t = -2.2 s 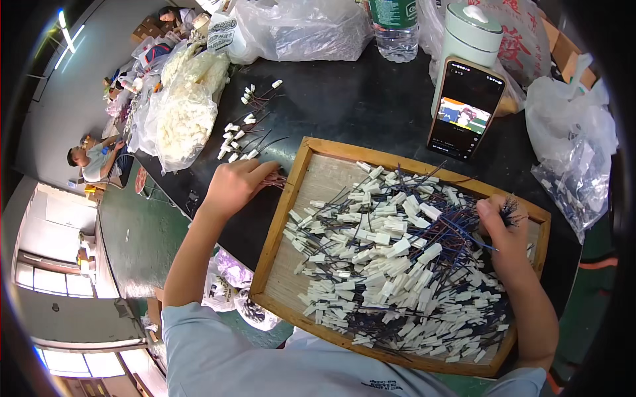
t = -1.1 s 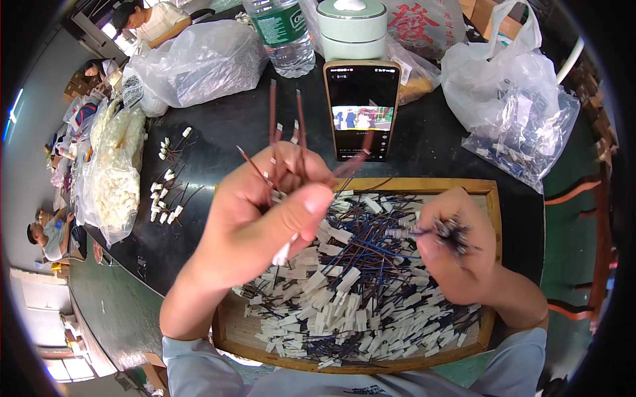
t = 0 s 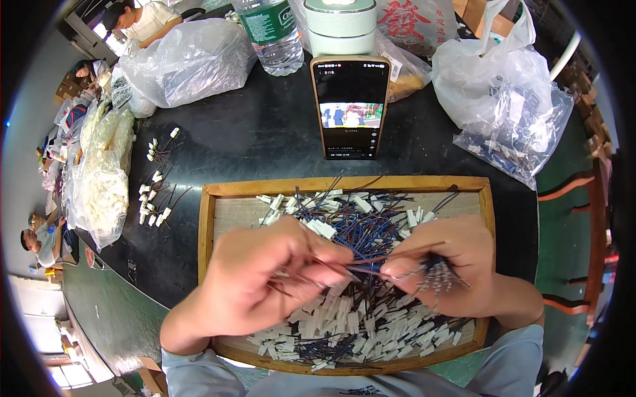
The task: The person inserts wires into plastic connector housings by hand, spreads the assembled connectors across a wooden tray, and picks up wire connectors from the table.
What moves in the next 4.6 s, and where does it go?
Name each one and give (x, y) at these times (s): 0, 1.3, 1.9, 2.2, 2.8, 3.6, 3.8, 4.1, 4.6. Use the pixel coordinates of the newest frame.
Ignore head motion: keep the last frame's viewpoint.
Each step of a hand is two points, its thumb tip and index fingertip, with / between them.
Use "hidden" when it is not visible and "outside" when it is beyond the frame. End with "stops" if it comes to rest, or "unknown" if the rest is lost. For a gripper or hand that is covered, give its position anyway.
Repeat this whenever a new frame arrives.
bunch of brown wires with white connectors: (303, 273) (244, 165) (247, 166) (258, 178) (304, 261) (312, 257) (316, 274) (316, 271) (280, 224)
bunch of blue wires with metal terminals: (435, 272) (449, 198) (448, 188) (461, 237) (440, 294) (449, 279) (454, 270) (443, 268) (490, 244)
white connector with blue and brown leads: hidden hidden hidden hidden hidden (357, 263) (360, 255) (350, 248) (325, 220)
left hand: (338, 278)/(332, 259) (235, 132)/(251, 139) (246, 136)/(265, 136) (261, 154)/(276, 167) (340, 277)/(332, 249) (336, 260)/(337, 238) (342, 270)/(346, 244) (318, 251)/(329, 239) (299, 226)/(298, 206)
right hand: (389, 278)/(386, 263) (410, 232)/(415, 223) (439, 191)/(420, 197) (409, 257)/(414, 246) (389, 305)/(388, 276) (388, 276)/(385, 261) (389, 270)/(392, 253) (388, 270)/(391, 253) (408, 240)/(421, 224)

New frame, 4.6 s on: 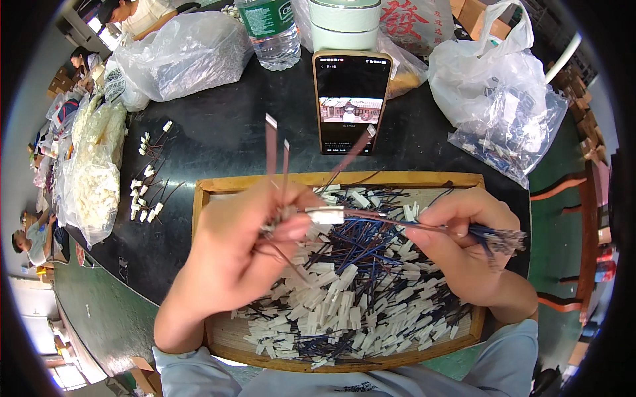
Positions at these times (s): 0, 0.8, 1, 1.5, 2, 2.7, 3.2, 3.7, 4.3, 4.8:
bunch of brown wires with white connectors: (281, 218) (267, 198) (282, 223) (298, 270) (327, 297) (323, 296) (266, 251) (268, 266) (266, 264) (252, 236)
bunch of blue wires with metal terminals: (489, 238) (426, 236) (447, 249) (450, 259) (419, 247) (424, 243) (473, 234) (474, 211) (476, 233) (478, 222)
white connector with blue and brown leads: hidden hidden (318, 235) (332, 266) hidden hidden (317, 238) (320, 235) (326, 244) (313, 228)
left hand: (301, 220)/(300, 200) (302, 200)/(314, 200) (337, 249)/(321, 212) (341, 282)/(337, 251) (356, 284)/(362, 263) (354, 287)/(362, 263) (314, 242)/(316, 217) (317, 240)/(316, 221) (324, 253)/(316, 226) (301, 231)/(308, 192)
right hand: (409, 234)/(422, 219) (396, 257)/(396, 227) (393, 266)/(401, 236) (382, 281)/(389, 259) (372, 276)/(372, 263) (374, 279)/(368, 263) (409, 240)/(405, 226) (419, 225)/(405, 227) (419, 227)/(422, 235) (413, 229)/(413, 211)

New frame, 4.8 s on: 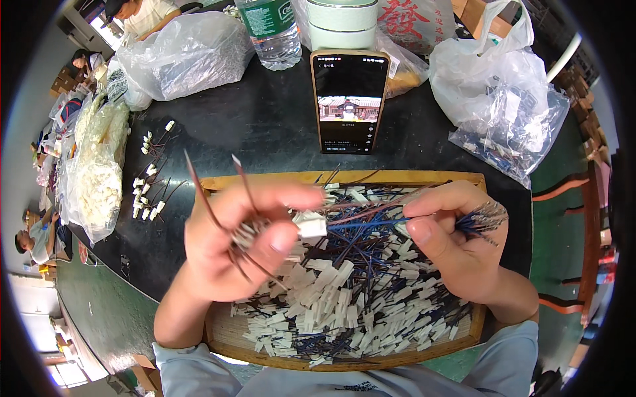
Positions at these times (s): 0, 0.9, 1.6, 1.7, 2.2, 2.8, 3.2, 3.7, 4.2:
bunch of brown wires with white connectors: (248, 233) (231, 156) (298, 218) (306, 225) (313, 231) (363, 284) (328, 259) (320, 248) (299, 233)
bunch of blue wires with metal terminals: (477, 221) (436, 235) (421, 266) (402, 275) (413, 273) (393, 308) (420, 286) (429, 286) (442, 271)
white connector with blue and brown leads: (310, 226) (337, 274) hidden hidden hidden hidden hidden hidden hidden
left hand: (297, 229)/(305, 190) (225, 127)/(239, 126) (309, 229)/(313, 225) (326, 249)/(313, 237) (332, 255)/(326, 241) (353, 297)/(355, 260) (323, 253)/(313, 250) (336, 259)/(319, 249) (329, 247)/(312, 240)
right hand: (411, 228)/(411, 210) (385, 258)/(381, 248) (380, 278)/(385, 253) (379, 288)/(383, 260) (376, 280)/(381, 268) (375, 310)/(359, 282) (387, 288)/(382, 271) (382, 287)/(395, 272) (381, 265)/(387, 248)

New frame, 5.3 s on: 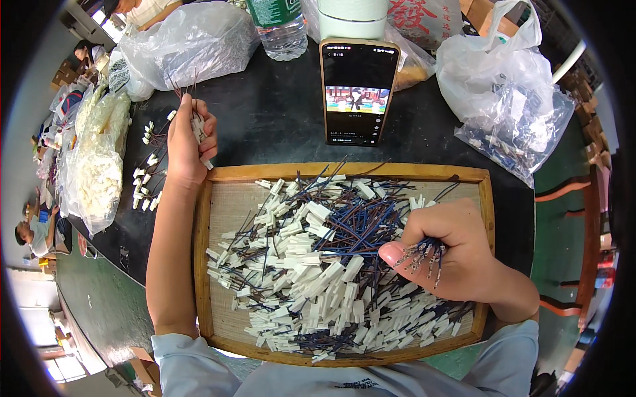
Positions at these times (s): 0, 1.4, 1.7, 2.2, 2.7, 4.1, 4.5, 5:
bunch of brown wires with white connectors: (197, 124) (201, 109) (208, 111) (211, 135) (211, 145) (261, 184) (325, 236) (361, 262)
bunch of blue wires with metal terminals: (425, 253) (428, 258) (429, 260) (428, 262) (427, 261) (431, 224) (439, 273) (423, 290)
left hand: (191, 97)/(203, 112) (203, 104)/(210, 127) (210, 107)/(214, 128) (215, 118)/(223, 127) (223, 129)/(225, 141) (257, 152)/(274, 192) (335, 239)/(366, 211) (340, 260)/(371, 201)
right hand: (384, 257)/(414, 259) (385, 259)/(417, 262) (386, 260)/(417, 264) (385, 264)/(420, 264) (385, 263)/(419, 264) (408, 239)/(413, 223) (397, 277)/(394, 253) (384, 280)/(384, 263)

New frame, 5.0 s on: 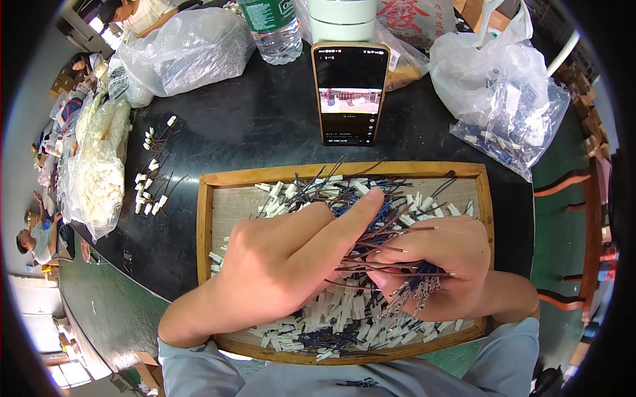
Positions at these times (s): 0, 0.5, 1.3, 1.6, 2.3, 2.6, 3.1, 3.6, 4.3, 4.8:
bunch of brown wires with white connectors: (358, 258) (370, 266) (256, 172) (320, 248) (293, 231) (284, 204) (276, 209) (233, 156) (267, 169) (288, 206)
bunch of blue wires with metal terminals: (419, 285) (397, 296) (451, 248) (435, 255) (464, 216) (482, 219) (481, 221) (424, 213) (437, 199) (432, 259)
white connector with blue and brown leads: hidden hidden (366, 223) (356, 232) (316, 197) (318, 195) (312, 194) hidden hidden hidden
left hand: (337, 257)/(365, 198) (325, 254)/(358, 195) (291, 191)/(305, 153) (345, 240)/(346, 211) (308, 208)/(302, 181) (304, 204)/(297, 182) (297, 200)/(295, 180) (231, 133)/(241, 136) (265, 139)/(292, 154) (316, 206)/(310, 203)
right hand: (381, 276)/(379, 258) (388, 279)/(363, 259) (384, 252)/(383, 235) (383, 253)/(380, 232) (403, 227)/(402, 212) (402, 217)/(412, 208) (405, 217)/(412, 204) (385, 243)/(392, 232) (395, 223)/(398, 216) (381, 273)/(386, 244)

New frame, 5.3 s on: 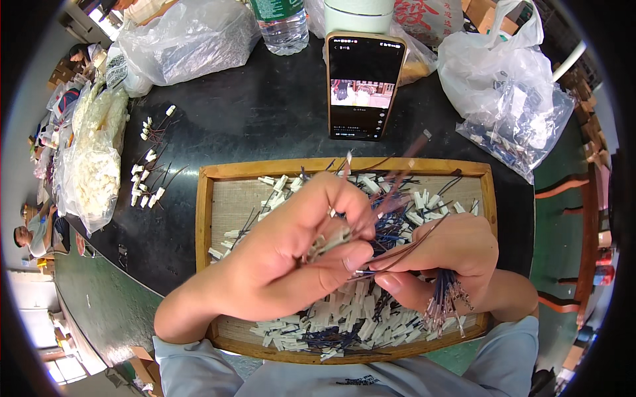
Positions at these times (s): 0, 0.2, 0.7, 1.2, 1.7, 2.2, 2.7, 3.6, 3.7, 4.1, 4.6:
bunch of brown wires with white connectors: (333, 233) (349, 248) (315, 224) (266, 179) (303, 201) (315, 208) (349, 244) (269, 164) (279, 168) (313, 212) (330, 262)
bunch of blue wires with metal terminals: (444, 295) (424, 303) (456, 269) (409, 255) (441, 269) (442, 274) (411, 305) (405, 254) (422, 230) (447, 248) (462, 264)
left hand: (363, 258)/(358, 223) (361, 270)/(365, 243) (361, 253)/(336, 209) (256, 134)/(284, 164) (335, 196)/(322, 203) (351, 214)/(333, 210) (371, 275)/(363, 241) (270, 136)/(305, 146) (277, 140)/(321, 150) (331, 207)/(375, 199) (359, 261)/(379, 226)
right hand: (383, 281)/(382, 264) (380, 282)/(378, 270) (395, 264)/(400, 249) (388, 271)/(398, 243) (393, 278)/(400, 253) (388, 276)/(392, 252) (380, 291)/(375, 275) (389, 268)/(396, 240) (394, 255)/(405, 232) (400, 259)/(408, 229) (402, 275)/(400, 246)

